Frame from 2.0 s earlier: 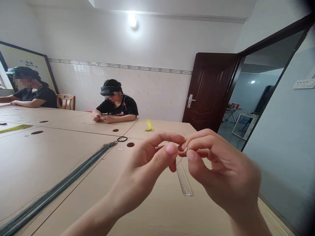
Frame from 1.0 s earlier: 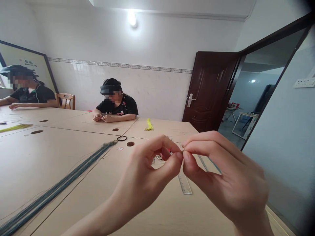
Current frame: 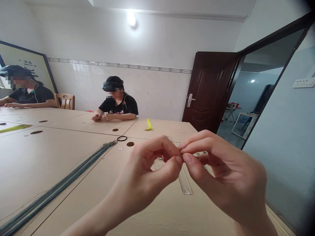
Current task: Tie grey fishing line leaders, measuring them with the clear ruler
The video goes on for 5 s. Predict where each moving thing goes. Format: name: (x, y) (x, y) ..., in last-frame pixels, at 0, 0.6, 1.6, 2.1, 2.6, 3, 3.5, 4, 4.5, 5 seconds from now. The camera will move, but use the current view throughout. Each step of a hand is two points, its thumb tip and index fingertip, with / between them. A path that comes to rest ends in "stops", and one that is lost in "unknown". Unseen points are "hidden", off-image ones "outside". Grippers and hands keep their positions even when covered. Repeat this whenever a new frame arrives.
small hook with grey fishing line leader: (181, 153) (183, 156) (187, 156) (196, 144) (203, 127) (196, 143) (187, 149) (184, 148) (179, 149) (181, 151)
left hand: (181, 155)/(178, 170) (185, 155)/(181, 172) (187, 162)/(185, 176) (194, 196)/(202, 212) outside (180, 143)/(180, 151) (187, 153)/(189, 164) (180, 154)/(182, 163) (172, 155)/(176, 162) (171, 157)/(174, 166)
right hand: (185, 160)/(186, 163) (183, 162)/(187, 171) (193, 152)/(186, 152) (200, 141)/(198, 145) (208, 127)/(207, 130) (202, 139)/(197, 143) (189, 145)/(188, 151) (188, 152)/(187, 154) (182, 153)/(182, 156) (183, 155)/(183, 159)

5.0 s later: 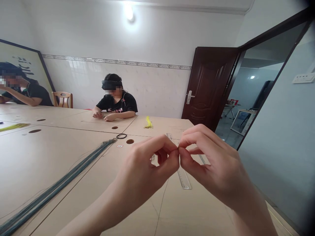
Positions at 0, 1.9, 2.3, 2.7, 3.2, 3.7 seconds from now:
small hook with grey fishing line leader: (179, 147) hidden (170, 141) (169, 135) (176, 146) (176, 146)

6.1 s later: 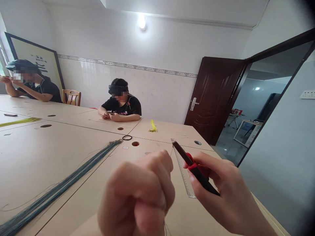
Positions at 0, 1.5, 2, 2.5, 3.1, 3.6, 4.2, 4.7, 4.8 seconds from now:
small hook with grey fishing line leader: (173, 142) (145, 160) (128, 154) (137, 157) (148, 161) (196, 147) (199, 157) (197, 153) (199, 154)
red and black pliers: (193, 168) hidden hidden hidden (155, 150) stops

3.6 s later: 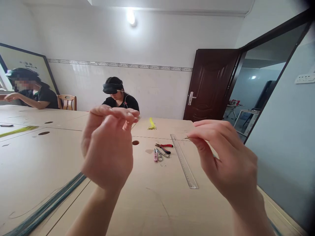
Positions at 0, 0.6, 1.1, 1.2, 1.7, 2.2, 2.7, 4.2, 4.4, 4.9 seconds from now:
small hook with grey fishing line leader: (188, 138) (193, 148) (191, 145) (192, 145) (192, 148) (191, 149) (191, 148) (197, 159) (196, 159) (192, 154)
left hand: (121, 116)/(123, 120) (191, 148)/(192, 160) (183, 148)/(188, 157) (183, 150)/(188, 158) (184, 152)/(189, 159) (183, 153)/(188, 162) (184, 152)/(188, 161) (194, 160)/(195, 174) (194, 161)/(193, 175) (189, 154)/(189, 170)
right hand: (195, 138)/(189, 142) (204, 145)/(195, 150) (198, 148)/(195, 150) (198, 148)/(195, 148) (194, 152)/(196, 155) (192, 153)/(198, 161) (196, 150)/(195, 151) (198, 158)/(203, 170) (199, 157)/(204, 170) (201, 144)/(202, 147)

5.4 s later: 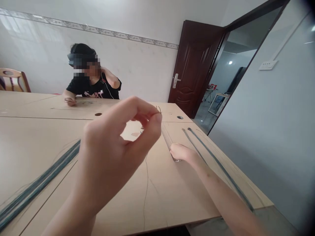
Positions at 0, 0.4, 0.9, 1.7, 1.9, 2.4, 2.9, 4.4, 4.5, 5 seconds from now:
small hook with grey fishing line leader: (159, 111) (160, 109) (180, 129) (166, 180) (167, 181) (168, 182) (169, 183) (169, 183) (169, 183) (165, 178)
clear plastic ruler: (168, 139) (174, 167) (177, 180) (188, 180) (180, 181) (181, 182) (177, 175) (168, 171) (167, 171) (174, 169)
left hand: (152, 117)/(156, 126) (157, 114)/(159, 118) (176, 133)/(178, 141) (166, 182)/(164, 189) (165, 183)/(165, 190) (166, 183)/(166, 190) (167, 186)/(170, 189) (167, 186)/(168, 190) (167, 186)/(168, 190) (164, 179)/(165, 186)
right hand: (165, 150)/(166, 147) (184, 200)/(179, 190) (187, 221)/outside (182, 193)/(180, 189) (176, 186)/(175, 189) (183, 187)/(183, 196) (177, 181)/(177, 191) (179, 184)/(175, 187) (178, 184)/(174, 186) (185, 184)/(181, 193)

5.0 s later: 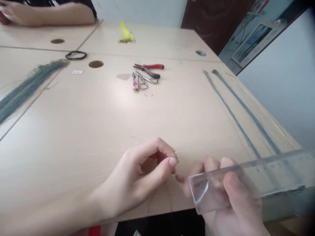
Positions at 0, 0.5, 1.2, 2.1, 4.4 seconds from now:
small hook with grey fishing line leader: (176, 156) (167, 147) (167, 150) (172, 156) (174, 156)
clear plastic ruler: hidden (201, 113) (180, 93) (190, 94) (190, 94)
left hand: (174, 160)/(174, 172) (166, 145)/(162, 158) (165, 144)/(163, 157) (174, 150)/(166, 164) (173, 151)/(168, 163)
right hand: (228, 177)/(219, 199) (206, 137)/(223, 156) (188, 117)/(196, 125) (245, 132)/(241, 128) unknown

